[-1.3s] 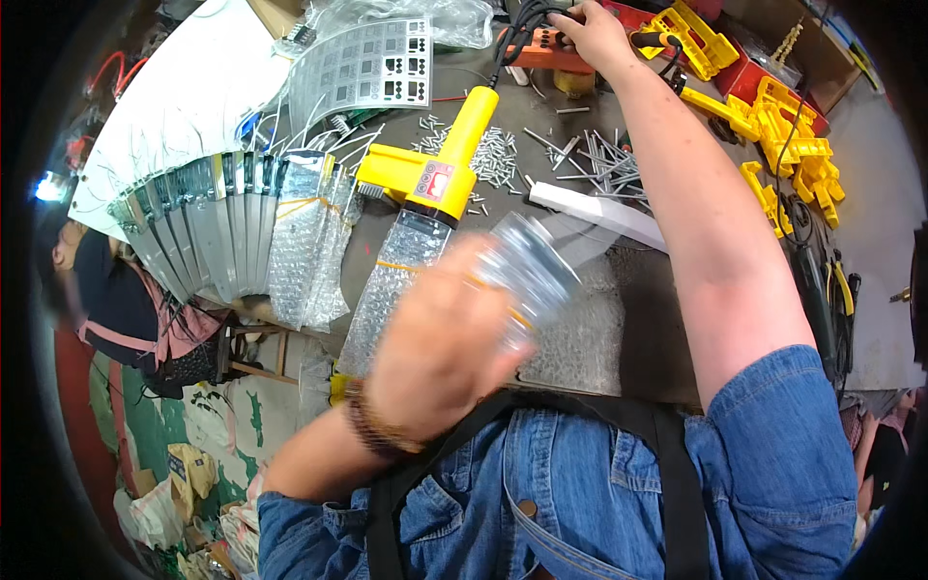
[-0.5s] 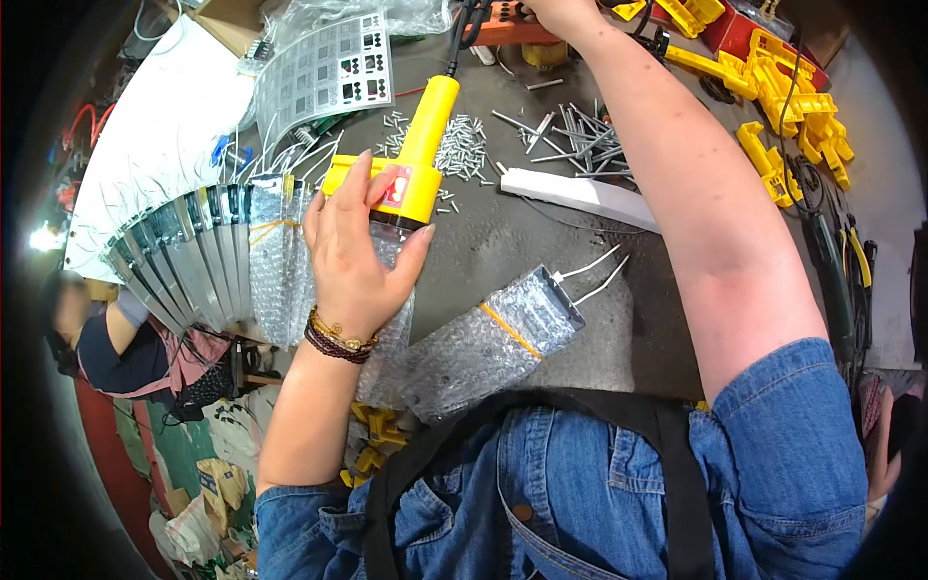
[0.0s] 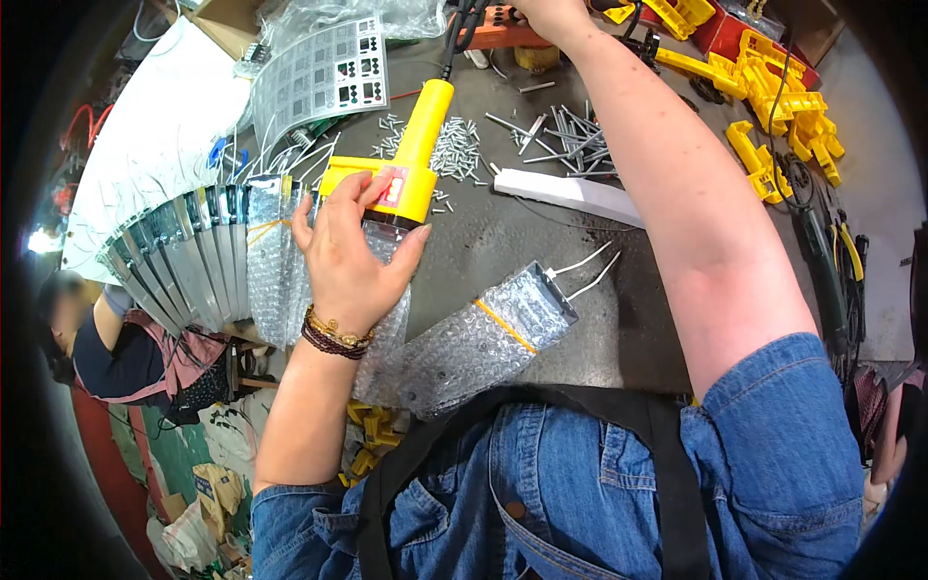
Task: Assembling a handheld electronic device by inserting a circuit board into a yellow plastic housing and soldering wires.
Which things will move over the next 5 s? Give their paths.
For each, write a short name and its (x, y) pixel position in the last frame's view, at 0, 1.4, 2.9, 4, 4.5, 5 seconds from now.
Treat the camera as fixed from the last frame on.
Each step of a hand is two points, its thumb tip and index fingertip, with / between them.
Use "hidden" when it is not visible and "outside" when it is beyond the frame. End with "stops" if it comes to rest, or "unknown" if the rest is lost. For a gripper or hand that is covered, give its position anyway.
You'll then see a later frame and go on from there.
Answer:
assembled yellow heating tool with black cord: (394, 188) (401, 182) (322, 414) hidden hidden hidden
bubble-wrapped metal heating plate: (483, 341) (483, 341) (483, 341) (481, 326) stops
black plastic spacer collar: hidden hidden hidden hidden (682, 111) (651, 328)
left hand: (410, 234)/(365, 175) (418, 228)/(378, 165) (382, 466)/(305, 376) (526, 366)/(530, 293) (587, 364)/(605, 328) (620, 331)/(616, 314)
right hand: outside outside (332, 337)/(291, 345) (598, 321)/(603, 304) (709, 123)/(689, 110) (672, 359)/(673, 337)

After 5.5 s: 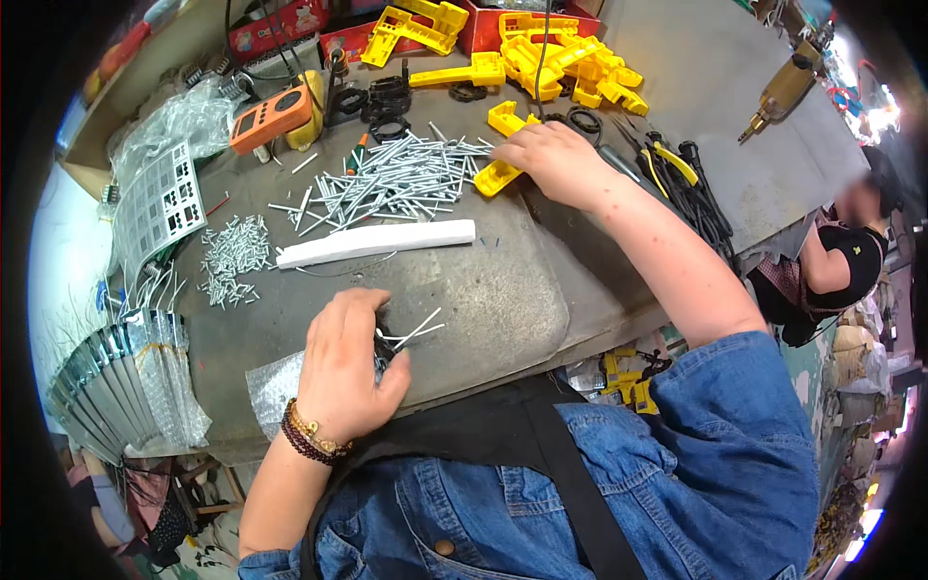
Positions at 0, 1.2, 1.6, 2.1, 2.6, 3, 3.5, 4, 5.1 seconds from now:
bubble-wrapped metal heating plate: (309, 380) (333, 379) (333, 379) (333, 379) (333, 379) (333, 379) (327, 381) (319, 384) (316, 383)
black plastic spacer collar: (381, 345) (400, 348) (400, 348) (400, 348) hidden hidden hidden (383, 351) hidden
yellow plastic housing half: (510, 152) (307, 331) (312, 350) (294, 392) (302, 389) (306, 381) (330, 342) (435, 310) (429, 312)
long silver screw: hidden (468, 131) (377, 330) (389, 346) hidden hidden hidden (418, 377) hidden
long silver screw: hidden (461, 99) (424, 278) (443, 299) (349, 350) (363, 363) (321, 333) hidden hidden
left hand: (391, 354)/(386, 298) (273, 372)/(257, 313) (301, 378)/(271, 321) (304, 410)/(259, 347) (293, 392)/(273, 331) (335, 391)/(304, 326) (255, 358)/(272, 283) (403, 378)/(378, 315) (454, 349)/(426, 296)
right hand: (535, 164)/(501, 148) (461, 113)/(462, 124) (399, 333)/(392, 313) (413, 345)/(403, 320) (414, 343)/(369, 335) (430, 352)/(385, 338) (382, 355)/(352, 310) (507, 305)/(469, 285) (639, 203)/(653, 172)

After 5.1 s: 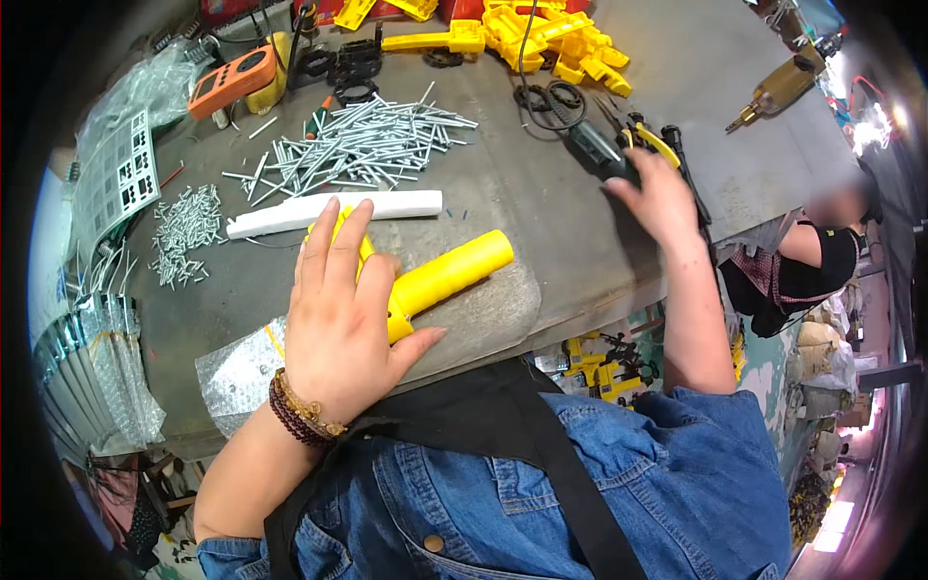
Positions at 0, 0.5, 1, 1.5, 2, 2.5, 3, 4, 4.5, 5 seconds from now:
bubble-wrapped metal heating plate: (268, 362) (268, 362) (268, 362) (268, 362) (263, 376) (270, 376) (290, 395) (292, 375) (294, 382) (286, 379)
black plastic spacer collar: hidden hidden hidden hidden (331, 338) (343, 340) (349, 353) (343, 344) stops
dark green electric screwdriver: (612, 162) (623, 231) (563, 249) (554, 255) (555, 262) (571, 267) (605, 263) (554, 197) (551, 190) (669, 172)
left hand: (417, 331)/(386, 271) (418, 326)/(385, 267) (416, 322)/(388, 268) (403, 325)/(386, 265) (334, 383)/(347, 321) (343, 386)/(354, 326) (339, 321)/(309, 230) (351, 345)/(322, 225) (368, 371)/(318, 212) (291, 285)/(266, 202)
right hand: (617, 182)/(633, 152) (698, 205)/(655, 159) (623, 218)/(602, 182) (636, 225)/(577, 176) (634, 244)/(598, 199) (651, 277)/(622, 211) (719, 257)/(651, 187) (644, 160)/(601, 134) (630, 158)/(590, 125) (763, 129)/(689, 94)

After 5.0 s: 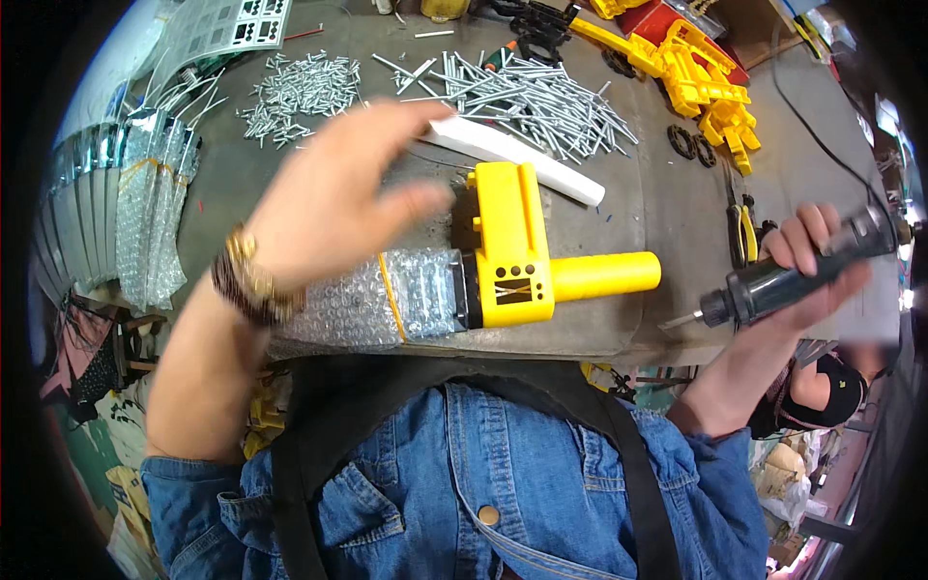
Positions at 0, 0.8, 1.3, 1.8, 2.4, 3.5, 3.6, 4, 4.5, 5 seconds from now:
bubble-wrapped metal heating plate: (370, 300) (370, 300) (370, 300) (343, 315) (331, 323) (351, 309) stops
black plastic spacer collar: (471, 290) (471, 290) (471, 290) (479, 327) (478, 321) (459, 298) stops
yellow plastic housing half: (528, 264) (528, 264) (528, 264) (542, 304) (542, 319) (511, 275) stops
dark green electric screwdriver: (790, 275) (722, 226) stops
white strip of green dot stickers: (505, 149) (513, 174) (497, 157) (521, 163) stops
small green dot sticker: hidden hidden (529, 173) (557, 216) (551, 251) hidden hidden hidden hidden hidden
sheet of gray control panel labels: (225, 29) (225, 29) (225, 29) (225, 29) (225, 29) (218, 6) (221, 2) (523, 8) (476, 208) (367, 140)
small gray control panel label: hidden hidden hidden hidden hidden hidden hidden hidden (618, 346) (586, 294)
left hand: (424, 200)/(449, 99) (522, 170)/(533, 140) (500, 185)/(476, 155) (454, 346)/(465, 314) (447, 338)/(466, 326) (218, 8)/(221, 15) (215, 6)/(217, 12) (299, 197)/(242, 37) (446, 447)/(465, 199) (415, 409)/(465, 238)
right hand: (868, 286)/(837, 232) (565, 218)/(570, 185) (562, 212)/(576, 200) (553, 209)/(538, 214) (527, 235)/(514, 205) (621, 274)/(638, 246) (623, 278)/(639, 251) (678, 225)/(658, 107) (593, 353)/(666, 279) (577, 335)/(631, 316)

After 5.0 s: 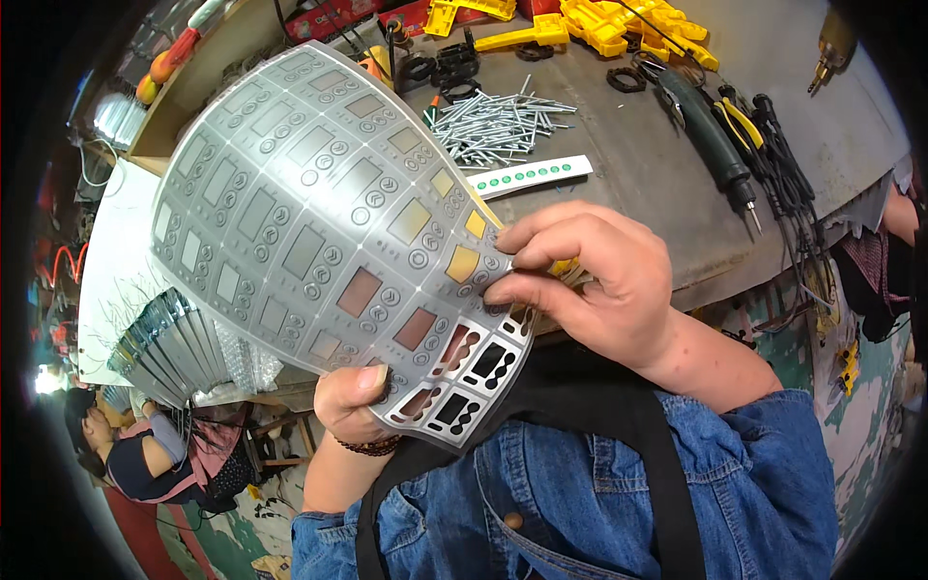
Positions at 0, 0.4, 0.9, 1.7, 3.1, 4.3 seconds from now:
bubble-wrapped metal heating plate: (378, 342) (378, 342) (378, 342) (382, 338) (358, 347) (370, 332)
black plastic spacer collar: (451, 311) (451, 311) (454, 308) (458, 304) (449, 313) (428, 297)
yellow plastic housing half: (558, 270) (558, 270) (558, 270) (499, 267) (480, 257) (478, 277)
sheet of gray control panel labels: (336, 239) (227, 144) (234, 206) (234, 206) (234, 206) (221, 171)
small gray control panel label: (474, 268) (562, 210) (493, 333) (511, 296) (487, 266) (465, 294)
left hand: (370, 372)/(414, 268) (212, 200)/(248, 162) (472, 339)/(453, 322) (470, 343)/(439, 270) (448, 348)/(442, 266) (223, 225)/(224, 205)
right hand: (494, 301)/(522, 268) (579, 230)/(592, 197) (505, 357)/(510, 329) (517, 298)/(528, 308) (544, 255)/(504, 241) (497, 251)/(508, 240)

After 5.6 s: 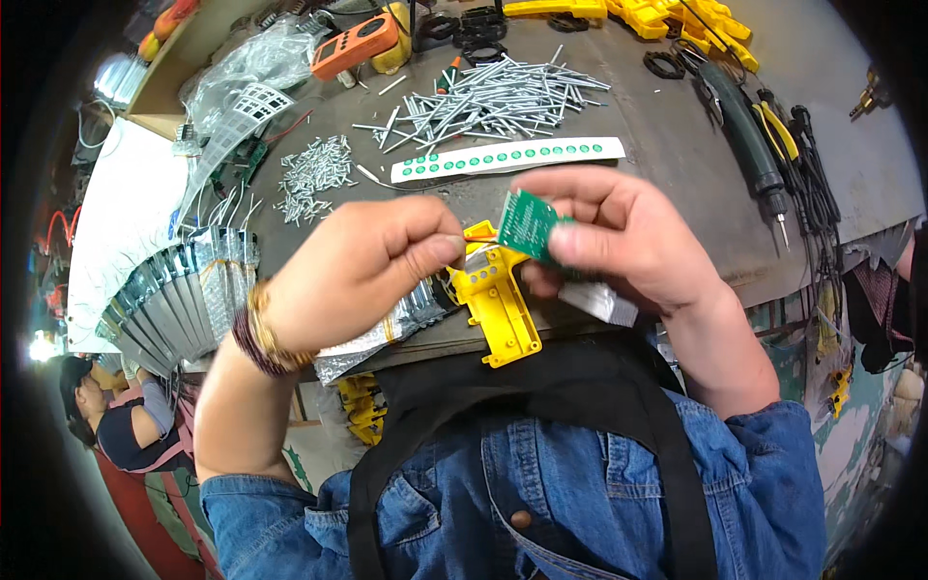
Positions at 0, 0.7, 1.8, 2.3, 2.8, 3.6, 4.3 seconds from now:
bubble-wrapped metal heating plate: (377, 326) (377, 326) (377, 326) (361, 311) (365, 301) (292, 350) (310, 314)
black plastic spacer collar: (442, 291) (442, 291) (442, 291) hidden hidden (322, 368) hidden
yellow plastic housing half: (493, 283) (493, 283) (493, 283) (500, 268) (504, 264) (410, 283) (472, 388)
small gray control panel label: (481, 262) (481, 262) (481, 262) (477, 262) (478, 265) (435, 267) (366, 271)
green circuit board with wires and heat sink: (534, 229) (549, 335) (556, 301) (694, 217) (691, 237) (555, 463) hidden
left hand: (457, 255)/(452, 251) (432, 348)/(452, 321) (429, 312)/(436, 310) (464, 279)/(452, 263) (450, 319)/(459, 228) (390, 318)/(255, 306) (352, 314)/(249, 350)
right hand: (550, 243)/(511, 207) (553, 326)/(554, 298) (569, 230)/(493, 264) (749, 154)/(659, 128) (729, 173)/(651, 162) outside/(489, 420) (446, 550)/(384, 444)

